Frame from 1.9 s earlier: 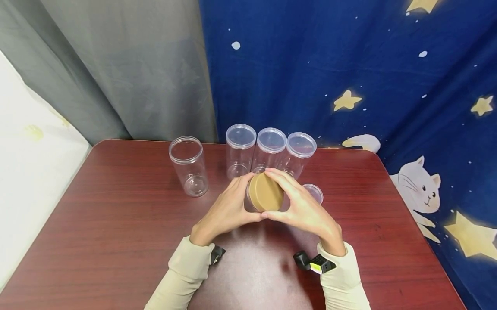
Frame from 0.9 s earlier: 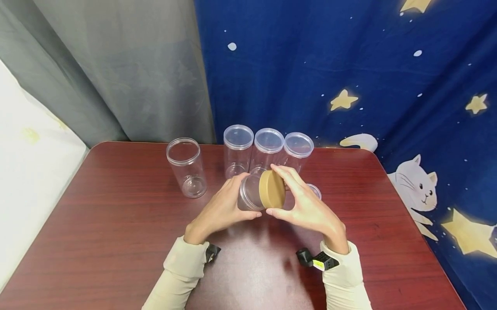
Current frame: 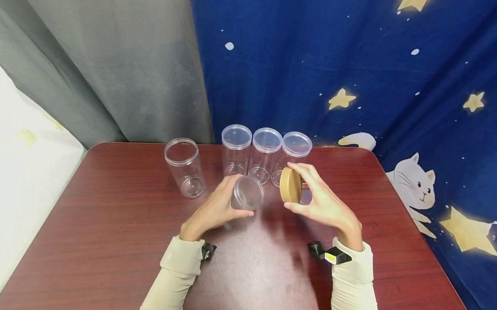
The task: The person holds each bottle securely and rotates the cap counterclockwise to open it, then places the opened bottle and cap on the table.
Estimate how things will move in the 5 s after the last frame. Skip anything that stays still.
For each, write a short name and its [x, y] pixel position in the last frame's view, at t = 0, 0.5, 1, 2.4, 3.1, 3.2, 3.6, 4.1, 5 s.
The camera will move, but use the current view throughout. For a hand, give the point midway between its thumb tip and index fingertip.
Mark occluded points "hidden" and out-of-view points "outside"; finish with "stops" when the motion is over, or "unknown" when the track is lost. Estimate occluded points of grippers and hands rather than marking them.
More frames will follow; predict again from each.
short clear plastic jar: [246, 194] [248, 195] [250, 195] [253, 201] [256, 205] [257, 206] [258, 206] [257, 207] [255, 209]
gold screw lid: [290, 186] [303, 183] [314, 182] [334, 181] [337, 188] [336, 187] [335, 189] [337, 191] [336, 193]
left hand: [243, 196] [245, 197] [245, 197] [248, 201] [251, 204] [252, 205] [253, 207] [252, 207] [248, 208]
right hand: [282, 186] [296, 183] [309, 180] [332, 179] [335, 187] [335, 187] [335, 189] [336, 191] [334, 195]

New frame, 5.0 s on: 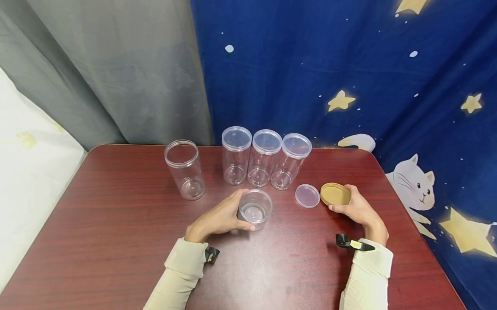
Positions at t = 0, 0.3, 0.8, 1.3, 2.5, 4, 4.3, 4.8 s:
tall clear plastic jar: [236, 158] [236, 158] [236, 158] [236, 158] [234, 158] [252, 182] [253, 187] [252, 190]
clear plastic screw lid: [237, 138] [237, 138] [237, 138] [237, 138] [235, 138] [267, 170] [269, 175] [267, 179]
left hand: [248, 209] [240, 207] [232, 176] [225, 160] [227, 154] [244, 184] [246, 188] [245, 190]
right hand: [334, 197] [333, 198] [332, 197] [332, 199] [331, 198] [274, 176] [265, 179] [260, 181]

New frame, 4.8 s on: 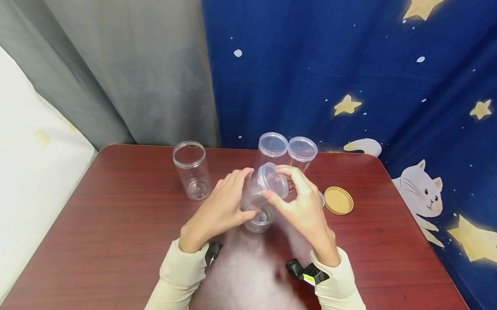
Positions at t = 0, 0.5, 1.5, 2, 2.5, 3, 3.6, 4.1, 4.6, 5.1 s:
tall clear plastic jar: [258, 191] [256, 194] [251, 199] [256, 193] [257, 196] stops
clear plastic screw lid: [273, 181] [272, 186] [266, 192] [274, 185] [276, 190] [273, 193] [272, 191] stops
right hand: [266, 182] [263, 187] [265, 199] [267, 181] [262, 183] [259, 193] [262, 193] [265, 186] [265, 188] [267, 190]

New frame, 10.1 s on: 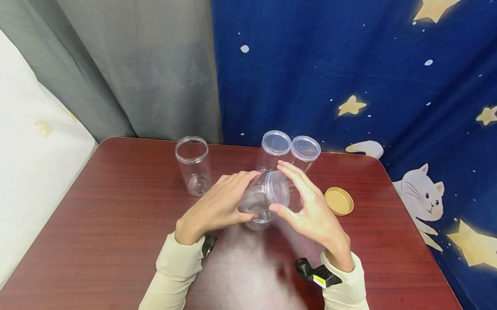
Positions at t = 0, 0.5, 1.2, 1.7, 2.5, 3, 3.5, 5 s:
tall clear plastic jar: [257, 195] [258, 195] [257, 194] [257, 194] [257, 194] [256, 193] [256, 192] [251, 180]
clear plastic screw lid: [277, 189] [278, 189] [278, 190] [278, 190] [280, 190] [282, 189] [284, 188] [289, 185]
left hand: [254, 195] [254, 196] [254, 195] [254, 195] [253, 195] [252, 194] [252, 193] [246, 183]
right hand: [269, 187] [270, 185] [270, 188] [270, 188] [271, 188] [274, 187] [276, 187] [281, 183]

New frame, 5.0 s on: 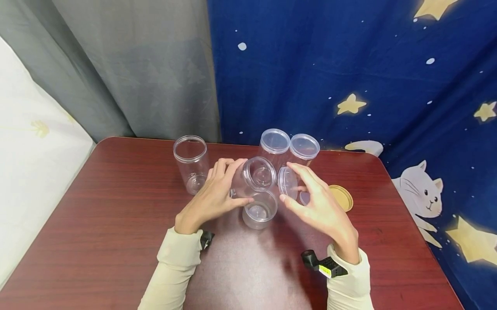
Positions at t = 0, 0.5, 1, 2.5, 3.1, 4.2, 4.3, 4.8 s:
tall clear plastic jar: [250, 179] [245, 175] [239, 172] [219, 168] [212, 168] stops
clear plastic screw lid: [288, 183] [289, 183] [290, 183] [296, 186] [294, 188] [291, 197] [290, 197] [288, 200]
tall clear plastic jar: [193, 164] [193, 164] [193, 164] [180, 158] [174, 158] stops
left hand: [245, 182] [238, 177] [232, 174] [212, 164] [206, 162] [215, 154] [221, 153] [254, 160]
right hand: [279, 182] [280, 181] [281, 180] [287, 184] [285, 186] [284, 197] stops

